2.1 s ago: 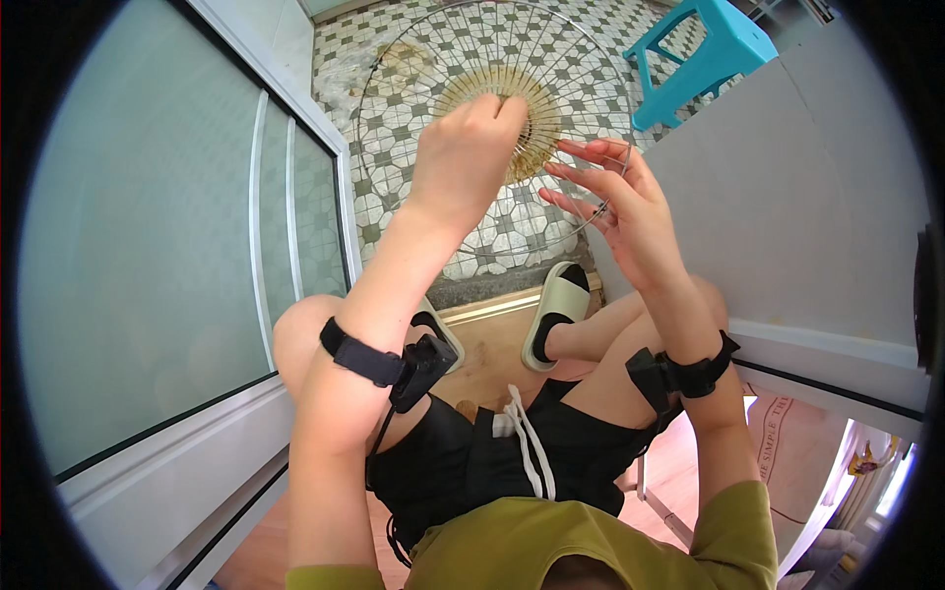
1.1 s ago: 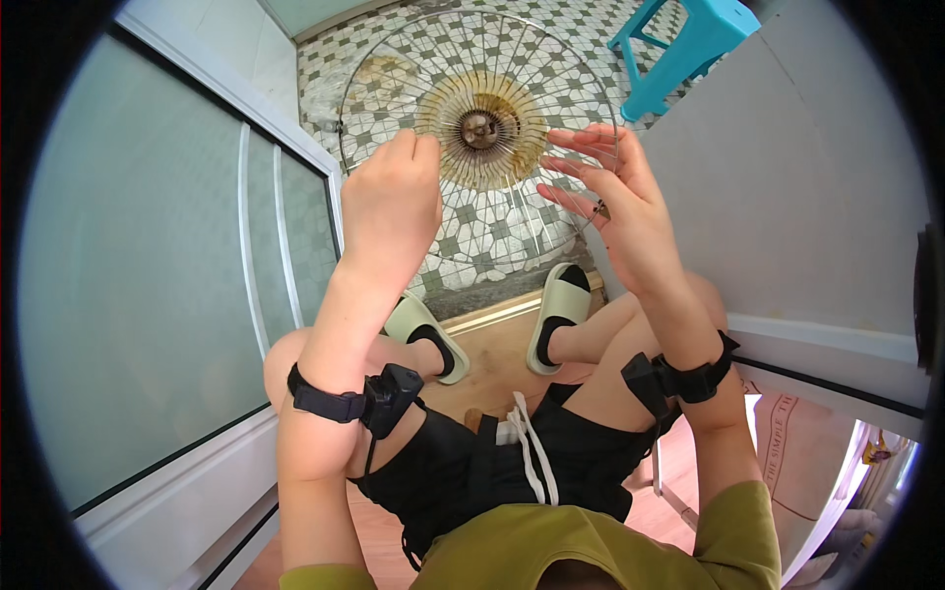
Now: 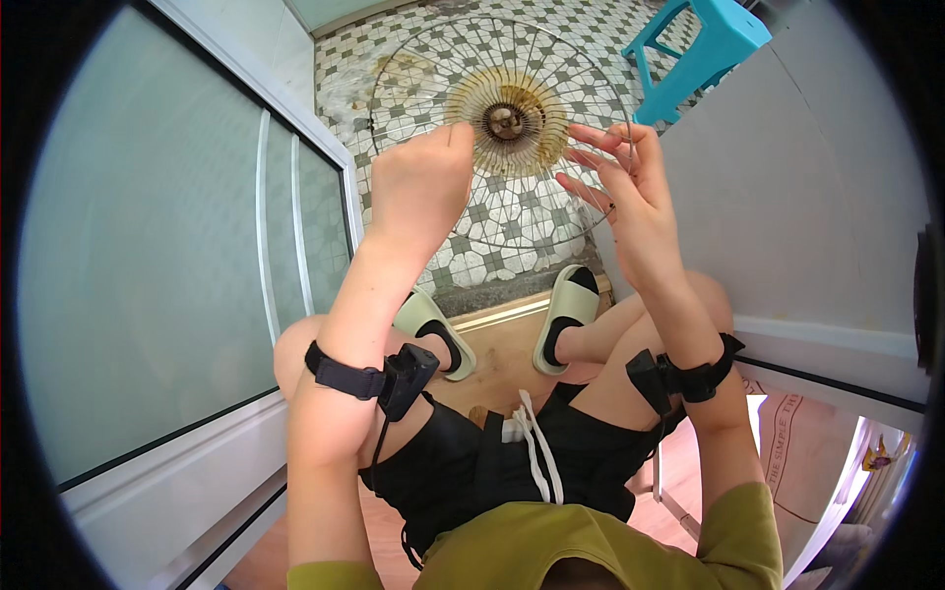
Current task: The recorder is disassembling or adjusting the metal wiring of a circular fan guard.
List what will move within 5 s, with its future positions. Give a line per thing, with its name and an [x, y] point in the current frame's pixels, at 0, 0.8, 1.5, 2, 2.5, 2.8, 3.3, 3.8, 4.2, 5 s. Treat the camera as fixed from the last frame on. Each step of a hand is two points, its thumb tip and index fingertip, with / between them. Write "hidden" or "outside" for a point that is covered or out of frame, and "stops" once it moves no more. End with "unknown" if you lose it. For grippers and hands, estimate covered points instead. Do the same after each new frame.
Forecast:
round wire fan guard: [503, 121] [493, 144] [502, 135] [502, 140] [496, 141] [500, 137] [494, 151] [495, 160] [499, 156] [500, 139]
left hand: [459, 148]/[458, 145] [455, 152]/[450, 154] [474, 151]/[481, 149] [492, 152]/[487, 157] [483, 139]/[482, 138] [475, 156]/[479, 148] [494, 154]/[495, 147] [502, 153]/[513, 136] [499, 147]/[502, 130] [498, 151]/[497, 148]
right hand: [601, 160]/[599, 134] [590, 169]/[583, 144] [604, 163]/[601, 140] [601, 166]/[597, 139] [599, 164]/[596, 139] [606, 160]/[606, 137] [597, 172]/[591, 154] [594, 184]/[567, 121] [599, 188]/[563, 123] [576, 196]/[561, 129]

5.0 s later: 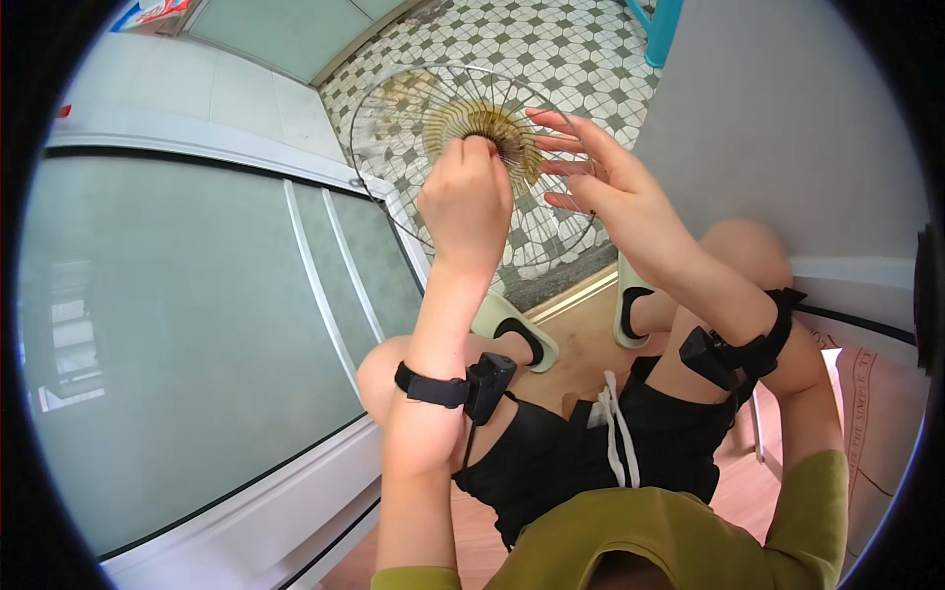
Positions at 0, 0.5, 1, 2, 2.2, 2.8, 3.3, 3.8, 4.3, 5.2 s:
round wire fan guard: [478, 149] [483, 136] [480, 128] [476, 137] [480, 128] [470, 142] [479, 156] [488, 131] [479, 134] [485, 154]
left hand: [493, 154]/[491, 151] [486, 141]/[480, 140] [447, 173]/[445, 167] [423, 179]/[425, 173] [413, 172]/[417, 164] [434, 154]/[435, 152] [437, 166]/[440, 162] [471, 173]/[466, 170] [467, 160]/[466, 157] [491, 152]/[483, 149]
right hand: [574, 179]/[536, 114] [573, 161]/[544, 104] [576, 157]/[546, 90] [583, 151]/[543, 91] [586, 144]/[558, 80] [583, 153]/[544, 93] [577, 154]/[526, 107] [594, 136]/[557, 76] [590, 139]/[554, 77] [582, 182]/[536, 106]

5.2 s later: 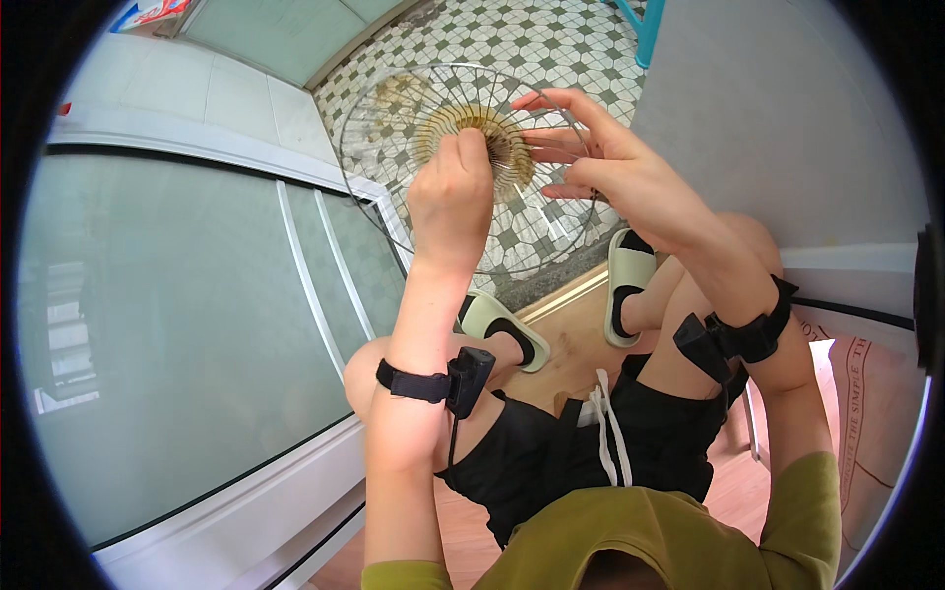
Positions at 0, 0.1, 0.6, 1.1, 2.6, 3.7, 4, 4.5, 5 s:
round wire fan guard: [472, 152] [463, 148] [489, 124] [468, 141] [527, 113] [454, 177] [464, 164] [468, 177] [460, 189]
left hand: [480, 152]/[472, 148] [475, 145]/[466, 142] [441, 151]/[435, 146] [445, 160]/[440, 165] [430, 162]/[438, 161] [490, 180]/[487, 177] [479, 180]/[476, 178] [485, 191]/[484, 179] [488, 184]/[490, 177]
right hand: [567, 178]/[522, 104] [565, 174]/[523, 99] [577, 148]/[540, 84] [576, 156]/[534, 87] [623, 100]/[588, 22] [551, 175]/[481, 89] [558, 159]/[488, 73] [556, 176]/[477, 102] [548, 181]/[478, 112]

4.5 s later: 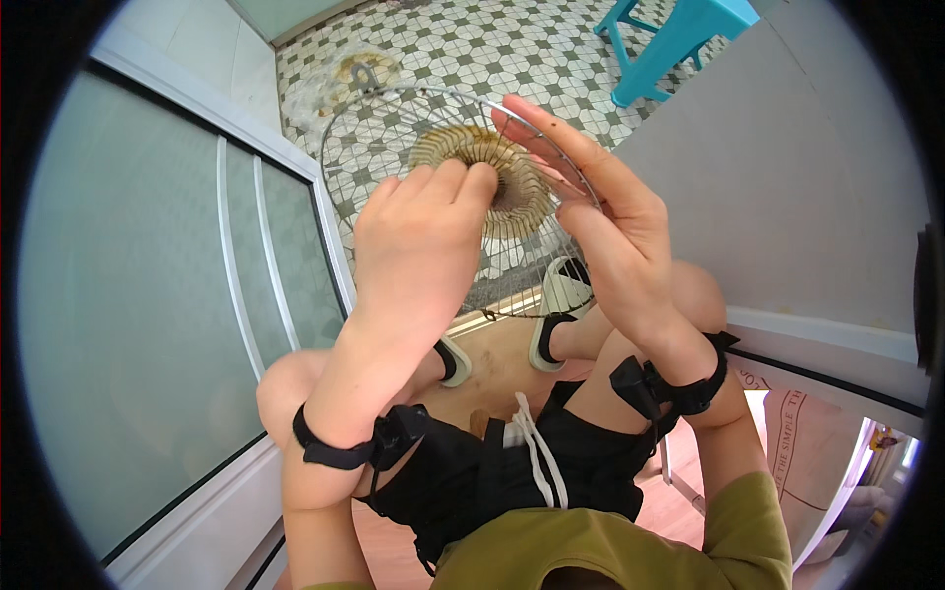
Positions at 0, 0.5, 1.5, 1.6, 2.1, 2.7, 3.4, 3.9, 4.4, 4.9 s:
round wire fan guard: [475, 186] [459, 196] [442, 186] [442, 189] [445, 124] [450, 121] [454, 140] [453, 152] [454, 151] [465, 108]
left hand: [472, 201]/[477, 188] [476, 195]/[484, 189] [463, 179]/[466, 175] [466, 180]/[469, 176] [471, 154]/[474, 156] [485, 136]/[478, 147] [482, 139]/[471, 140] [470, 158]/[472, 159] [486, 146]/[483, 151] [495, 114]/[482, 120]
right hand: [569, 208]/[517, 105] [561, 212]/[510, 115] [537, 191]/[521, 117] [538, 192]/[521, 119] [548, 207]/[559, 122] [552, 197]/[554, 113] [564, 183]/[557, 102] [557, 188]/[535, 109] [556, 184]/[542, 107] [547, 208]/[569, 117]

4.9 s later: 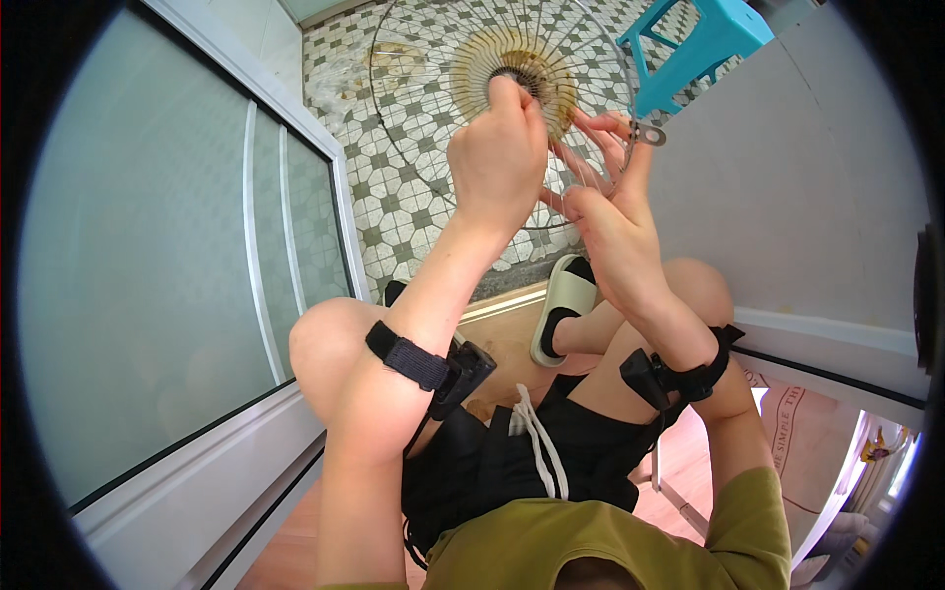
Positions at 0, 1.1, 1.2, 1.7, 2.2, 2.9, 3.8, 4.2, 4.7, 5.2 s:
round wire fan guard: [511, 90] [554, 170] [562, 172] [564, 201] [563, 208] [544, 185] [511, 91] [510, 117] [501, 107] [533, 183]
thin wooden pick: hidden [535, 142] [537, 139] hidden hidden hidden hidden hidden hidden [510, 149]
left hand: [535, 101]/[522, 104] [521, 144]/[523, 139] [520, 143]/[524, 140] [533, 180]/[544, 175] [532, 189]/[538, 191] [509, 180]/[515, 189] [512, 105]/[506, 109] [523, 126]/[518, 127] [516, 114]/[506, 113] [494, 150]/[489, 144]
right hand: [577, 187]/[602, 109] [613, 134]/[599, 108] [614, 135]/[601, 115] [606, 149]/[588, 131] [592, 159]/[576, 140] [596, 177]/[581, 137] [565, 175]/[583, 133] [566, 183]/[579, 141] [578, 172]/[587, 137] [609, 152]/[588, 125]

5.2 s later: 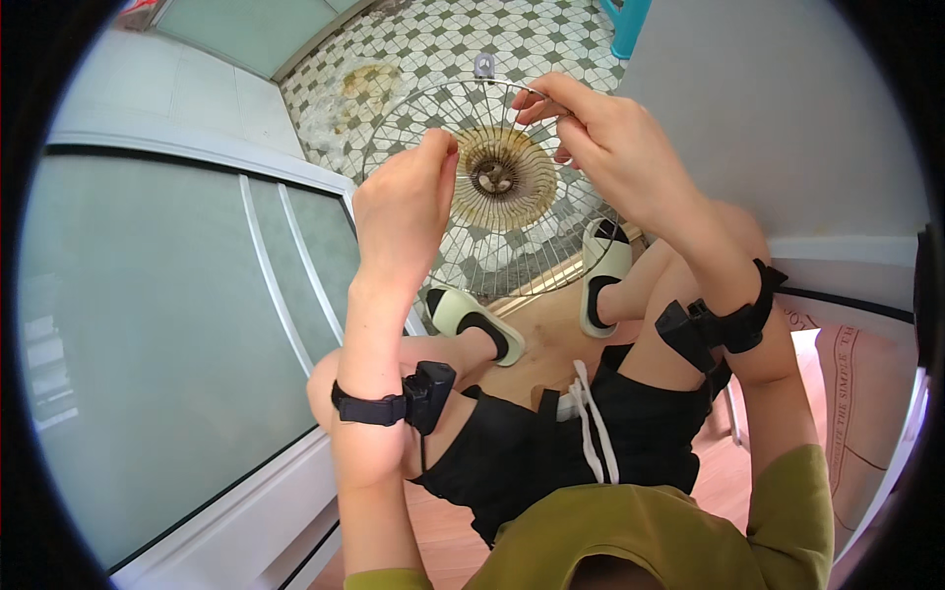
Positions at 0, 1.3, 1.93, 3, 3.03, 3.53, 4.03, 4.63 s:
round wire fan guard: [493, 177] [493, 188] [496, 192] [468, 156] [466, 156] [463, 169] [421, 142] [408, 129]
left hand: [450, 156]/[443, 152] [462, 176]/[463, 173] [475, 169]/[477, 162] [464, 143]/[460, 138] [464, 143]/[460, 140] [466, 150]/[463, 148] [443, 143]/[444, 142] [441, 112]/[448, 118]
right hand: [560, 117]/[530, 96] [552, 122]/[510, 102] [554, 126]/[512, 105] [568, 125]/[516, 70] [568, 126]/[515, 70] [558, 140]/[504, 89] [531, 160]/[495, 77] [489, 153]/[469, 104]

